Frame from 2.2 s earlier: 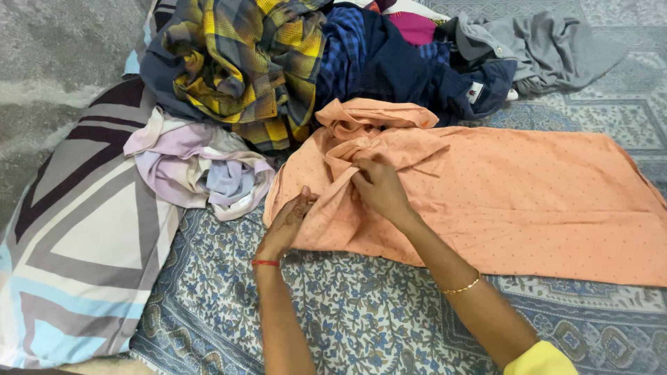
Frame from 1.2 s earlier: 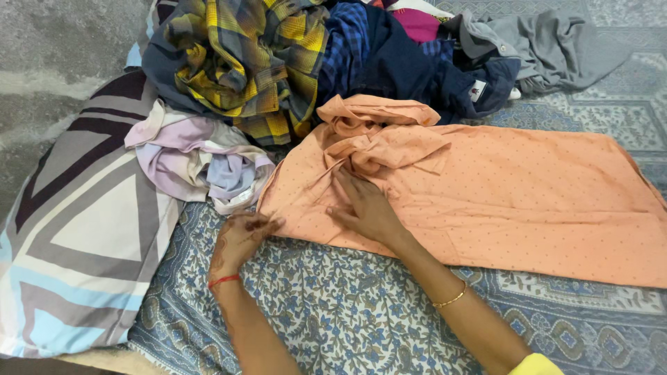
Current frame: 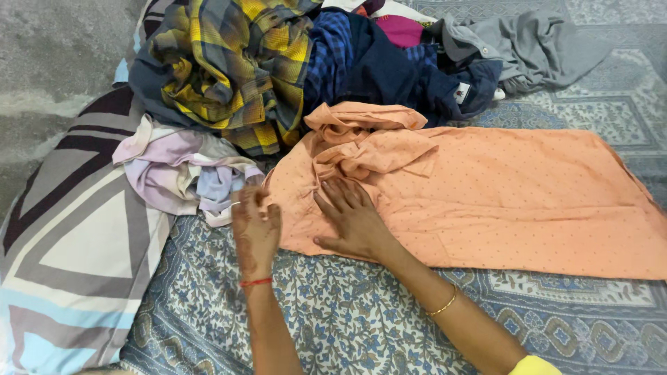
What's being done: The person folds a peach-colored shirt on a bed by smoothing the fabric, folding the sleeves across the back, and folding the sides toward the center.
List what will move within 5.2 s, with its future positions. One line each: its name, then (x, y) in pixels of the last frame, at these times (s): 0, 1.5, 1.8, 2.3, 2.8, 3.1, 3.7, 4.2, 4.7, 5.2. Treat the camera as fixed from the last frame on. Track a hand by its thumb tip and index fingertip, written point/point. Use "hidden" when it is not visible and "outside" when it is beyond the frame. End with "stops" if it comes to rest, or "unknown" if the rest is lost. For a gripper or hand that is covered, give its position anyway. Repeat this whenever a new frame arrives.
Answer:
left hand: (272, 208)/(265, 196) (343, 204)/(348, 199) (347, 211)/(345, 196) (353, 204)/(339, 190) (368, 208)/(350, 194) (365, 206)/(340, 190) (358, 207)/(334, 189) (347, 210)/(335, 197) (337, 213)/(338, 205) (343, 223)/(341, 207)
right hand: (315, 239)/(318, 191) (498, 183)/(513, 160) (554, 166)/(573, 159) (563, 226)/(554, 200) (593, 199)/(604, 198) (581, 215)/(590, 205) (625, 208)/(618, 209) (640, 230)/(635, 224) (652, 253)/(630, 236) (473, 183)/(472, 172)

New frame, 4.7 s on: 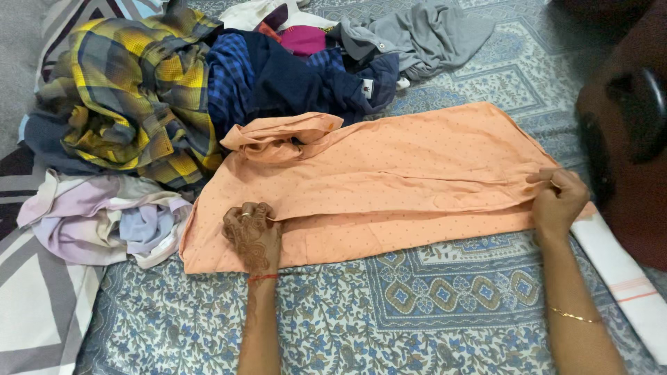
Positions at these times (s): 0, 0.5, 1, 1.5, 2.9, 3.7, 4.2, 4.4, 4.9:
left hand: (274, 224)/(272, 215) (280, 231)/(274, 217) (272, 204)/(263, 196) (261, 206)/(253, 205) (255, 204)/(249, 200) (262, 201)/(259, 194) (299, 213)/(288, 191) stops
right hand: (550, 194)/(531, 183) (389, 166)/(387, 156) (330, 186)/(342, 180) (328, 190)/(328, 174) (314, 174)/(304, 158) (314, 178)/(308, 167) (305, 214)/(307, 181) (304, 212)/(308, 180) (304, 178)/(314, 166)

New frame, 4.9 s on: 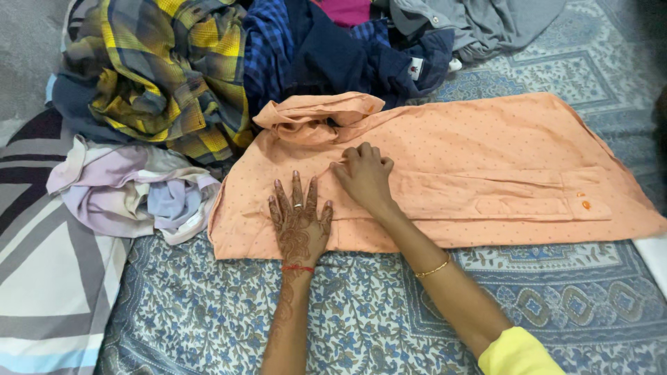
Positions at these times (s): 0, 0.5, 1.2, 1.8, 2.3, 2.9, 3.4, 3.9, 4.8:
left hand: (329, 204)/(314, 178) (330, 203)/(312, 175) (328, 201)/(305, 173) (295, 199)/(285, 180) (353, 163)/(353, 151) (355, 169)/(349, 162) (350, 162)/(347, 150) (388, 192)/(375, 168) (388, 184)/(376, 167)
right hand: (334, 167)/(346, 155) (328, 161)/(338, 159) (340, 155)/(345, 153) (376, 165)/(375, 158) (406, 187)/(412, 179) (441, 178)/(446, 177) (459, 173)/(463, 162) (497, 173)/(494, 164) (579, 172)/(574, 161)

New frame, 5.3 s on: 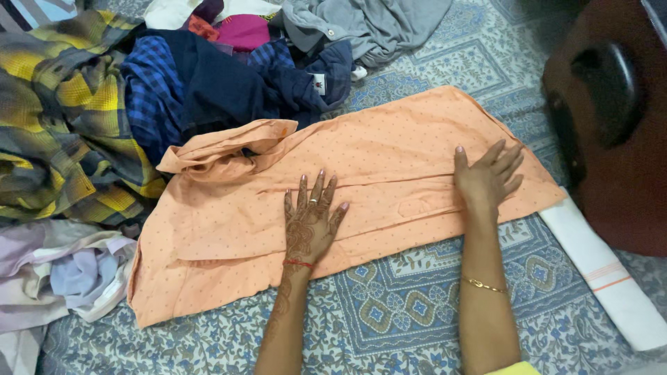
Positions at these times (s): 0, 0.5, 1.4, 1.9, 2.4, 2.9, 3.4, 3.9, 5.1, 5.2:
peach dotted shirt: (335, 198) (338, 199) (340, 191) (339, 192) (339, 191) (344, 189) (345, 191) (346, 192) (358, 211) (359, 212)
left hand: (346, 206)/(333, 176) (348, 203)/(333, 181) (323, 136)/(316, 133) (322, 132)/(309, 113) (316, 133)/(305, 121) (309, 133)/(304, 120) (307, 141)/(300, 125) (288, 164)/(292, 150) (322, 212)/(323, 210) (324, 213)/(324, 212)
right hand: (458, 150)/(507, 142) (427, 150)/(455, 130) (410, 105)/(427, 117) (408, 104)/(412, 81) (431, 99)/(432, 93) (435, 92)/(434, 88) (464, 110)/(457, 104) (477, 111)/(469, 107) (517, 163)/(503, 156) (515, 165)/(502, 161)

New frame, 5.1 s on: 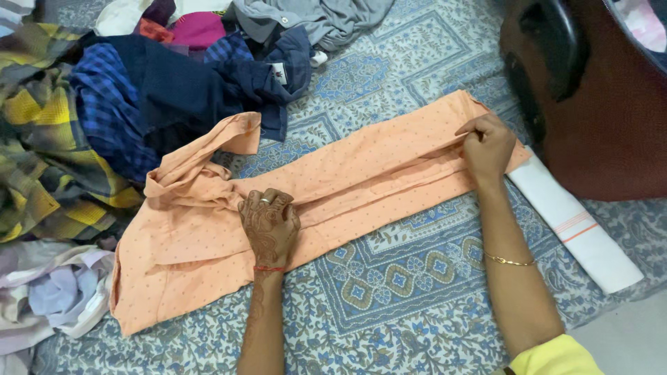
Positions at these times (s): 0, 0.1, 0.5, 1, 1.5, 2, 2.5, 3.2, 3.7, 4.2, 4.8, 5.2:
left hand: (289, 205)/(289, 204) (291, 206)/(291, 206) (307, 183)/(309, 172) (355, 172)/(343, 148) (358, 174)/(335, 147) (343, 175)/(324, 157) (311, 200)/(291, 178) (246, 220)/(218, 196) (240, 217)/(217, 198) (150, 229)/(171, 214) (161, 221)/(168, 205) (129, 227)/(159, 202)
right hand: (475, 137)/(461, 131) (473, 139)/(461, 137) (432, 135)/(428, 131) (394, 156)/(398, 132) (407, 135)/(430, 111) (410, 137)/(433, 113) (409, 140)/(433, 114) (338, 144)/(339, 130) (215, 173)/(211, 160) (252, 224)/(236, 231) (178, 203)/(201, 186) (192, 263)/(177, 255)

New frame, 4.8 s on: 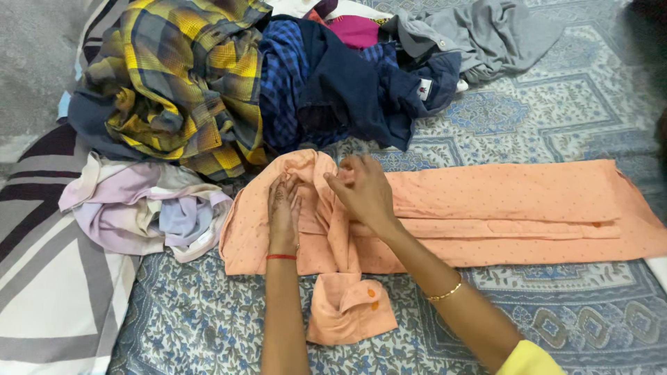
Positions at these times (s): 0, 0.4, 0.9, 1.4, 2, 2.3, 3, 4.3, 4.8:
left hand: (281, 185)/(286, 173) (264, 181)/(285, 168) (295, 174)/(272, 162) (268, 169)/(263, 167) (271, 177)/(272, 175) (264, 176)/(264, 171) (245, 179)/(245, 173) (309, 269)/(312, 238) (292, 239)/(294, 236)
right hand: (327, 174)/(345, 166) (313, 231)/(300, 219) (305, 254)/(292, 229) (300, 248)/(299, 230) (307, 254)/(299, 236) (308, 256)/(299, 238) (309, 255)/(300, 238) (370, 327)/(355, 304) (516, 230)/(497, 196)

